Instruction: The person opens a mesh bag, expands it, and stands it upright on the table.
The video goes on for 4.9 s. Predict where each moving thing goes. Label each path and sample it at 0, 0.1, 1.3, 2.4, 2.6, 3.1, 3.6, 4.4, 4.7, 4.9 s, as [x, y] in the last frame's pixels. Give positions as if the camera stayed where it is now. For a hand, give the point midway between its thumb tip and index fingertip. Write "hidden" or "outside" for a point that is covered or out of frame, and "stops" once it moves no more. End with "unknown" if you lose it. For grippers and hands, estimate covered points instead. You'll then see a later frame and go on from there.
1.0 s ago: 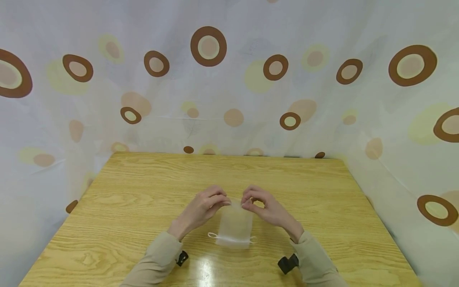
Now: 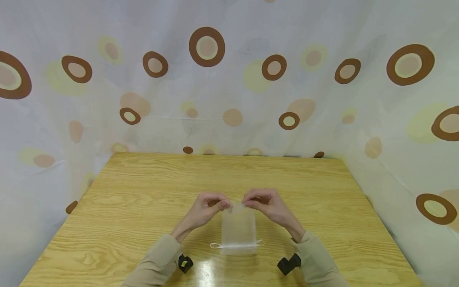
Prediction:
translucent white mesh drawstring bag: [238, 229] [238, 229] [235, 229] [226, 227] [231, 227] [227, 227] [218, 224] [226, 225] [235, 221] [236, 223]
left hand: [235, 203] [235, 203] [235, 203] [232, 198] [234, 199] [233, 198] [228, 195] [232, 197] stops

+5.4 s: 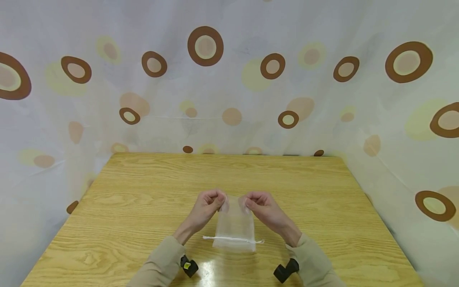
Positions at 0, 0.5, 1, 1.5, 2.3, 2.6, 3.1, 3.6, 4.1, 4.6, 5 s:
translucent white mesh drawstring bag: [235, 223] [235, 223] [236, 224] [234, 216] [234, 203] [233, 201] [232, 199] [236, 197] stops
right hand: [249, 202] [248, 200] [248, 200] [247, 195] [246, 193] [246, 193] [245, 197] [249, 197] stops

